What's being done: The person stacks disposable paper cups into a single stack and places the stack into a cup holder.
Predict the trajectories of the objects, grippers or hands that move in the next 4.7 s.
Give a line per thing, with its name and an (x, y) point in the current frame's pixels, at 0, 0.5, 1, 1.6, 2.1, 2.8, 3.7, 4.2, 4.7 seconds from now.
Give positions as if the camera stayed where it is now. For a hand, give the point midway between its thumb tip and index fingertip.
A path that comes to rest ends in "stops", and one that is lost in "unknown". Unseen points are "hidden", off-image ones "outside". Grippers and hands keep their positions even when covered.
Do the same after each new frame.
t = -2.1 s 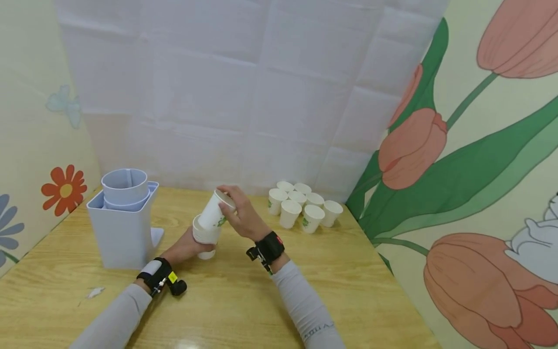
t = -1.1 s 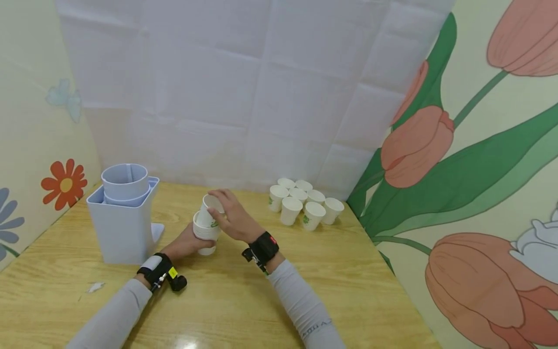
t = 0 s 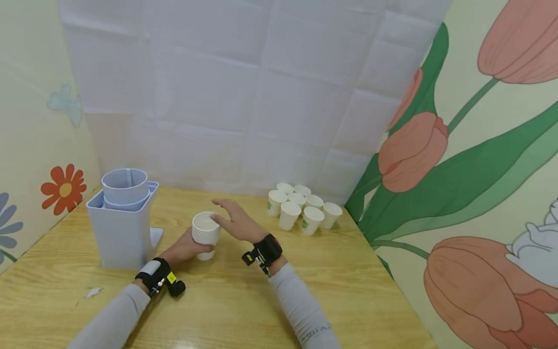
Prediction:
white paper cup with green logo: (289, 215) (289, 215) (286, 215) (283, 214) (281, 216) (280, 218) (256, 200) (238, 200) (218, 210)
right hand: (223, 208) (271, 193) (291, 202) (290, 207) (289, 208) (290, 207) (267, 193) (253, 192) (235, 201)

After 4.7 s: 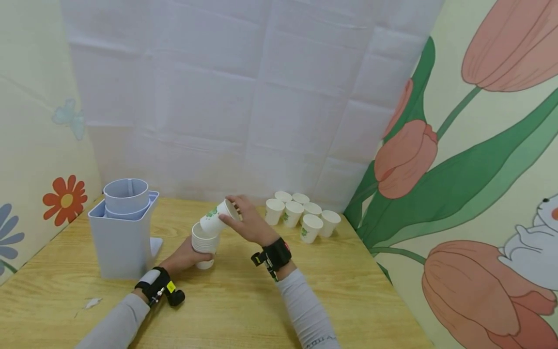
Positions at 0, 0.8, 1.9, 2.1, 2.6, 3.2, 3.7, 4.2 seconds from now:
white paper cup with green logo: (217, 217) (209, 223) (203, 233) stops
right hand: (234, 208) (216, 218) (208, 227) (209, 228) (214, 219) (273, 188) (276, 200) (276, 204)

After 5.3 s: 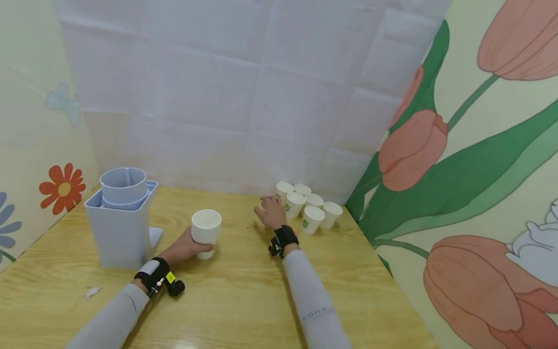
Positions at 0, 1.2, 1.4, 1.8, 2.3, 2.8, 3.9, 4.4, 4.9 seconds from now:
white paper cup with green logo: (263, 213) (259, 224) (254, 223) (248, 208) (231, 196) (216, 205) (205, 216) stops
right hand: (269, 203) (264, 214) (262, 209) (259, 195) (247, 184) (230, 193) (209, 209) (207, 213) (210, 213)

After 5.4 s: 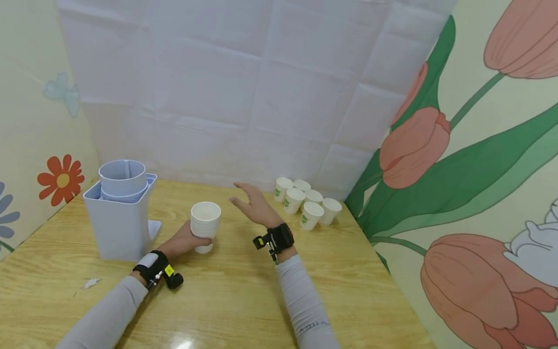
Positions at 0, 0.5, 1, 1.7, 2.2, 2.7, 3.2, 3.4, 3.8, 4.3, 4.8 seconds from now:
white paper cup with green logo: (311, 216) (311, 216) (308, 217) (306, 218) (304, 216) (300, 220) (288, 208) (277, 199) (259, 192) (229, 190) (210, 203)
right hand: (243, 190) (285, 186) (317, 199) (321, 206) (320, 205) (311, 213) (295, 198) (288, 192) (274, 184) (249, 178) (228, 191)

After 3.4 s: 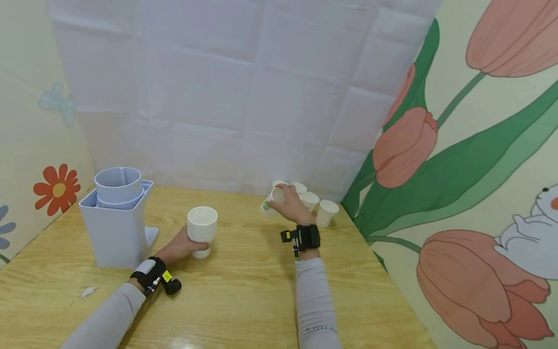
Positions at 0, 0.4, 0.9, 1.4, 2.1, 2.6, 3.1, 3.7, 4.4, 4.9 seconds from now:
white paper cup with green logo: (273, 202) (255, 195) (224, 193) (206, 207) (206, 209) (202, 210) (198, 214) (197, 218) (202, 218) (202, 218)
right hand: (283, 194) (269, 186) (244, 182) (224, 194) (214, 200) (206, 206) (203, 209) (202, 212) (240, 195) (310, 194)

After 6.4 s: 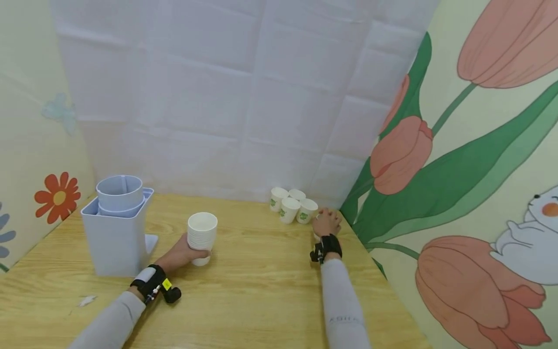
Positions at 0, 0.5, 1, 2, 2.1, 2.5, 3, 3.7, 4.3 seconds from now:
white paper cup with green logo: (317, 226) (314, 230) (312, 233) (280, 241) (273, 239) (249, 223) (226, 206) (204, 216) (195, 226)
right hand: (328, 216) (325, 217) (322, 223) (284, 226) (279, 224) (262, 207) (249, 198) (218, 210) (201, 224)

